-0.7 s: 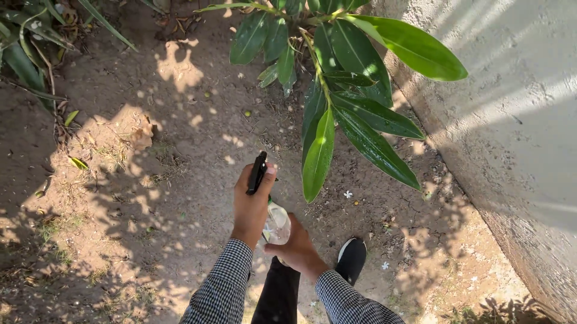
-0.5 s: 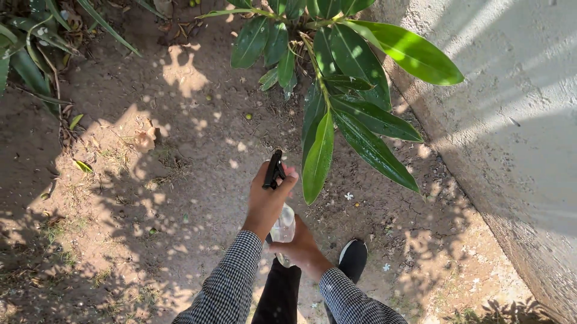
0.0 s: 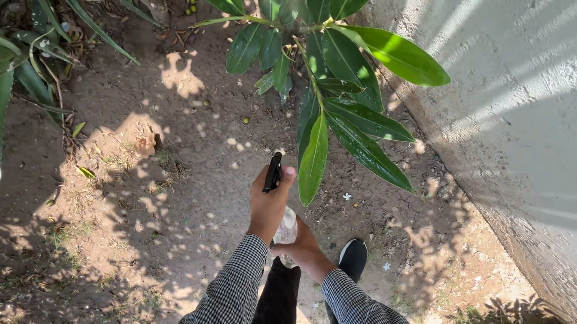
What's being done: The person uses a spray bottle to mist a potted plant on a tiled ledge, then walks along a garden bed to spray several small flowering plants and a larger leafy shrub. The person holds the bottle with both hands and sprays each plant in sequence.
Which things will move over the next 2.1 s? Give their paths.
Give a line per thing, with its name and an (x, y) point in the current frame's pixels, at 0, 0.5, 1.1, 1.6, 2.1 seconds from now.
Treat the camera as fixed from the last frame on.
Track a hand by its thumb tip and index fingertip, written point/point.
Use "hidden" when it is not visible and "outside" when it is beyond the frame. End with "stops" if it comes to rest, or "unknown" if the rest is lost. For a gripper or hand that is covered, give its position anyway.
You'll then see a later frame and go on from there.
clear spray bottle with black nozzle: (283, 216) (277, 224) (293, 222) (305, 240) (275, 241)
left hand: (292, 172)/(290, 178) (285, 180)/(281, 197) (308, 178)/(304, 191) (319, 194)/(313, 217) (277, 194)/(276, 204)
right hand: (274, 255)/(283, 216) (264, 262)/(276, 226) (273, 259)/(288, 221) (291, 274)/(297, 235) (265, 280)/(274, 241)

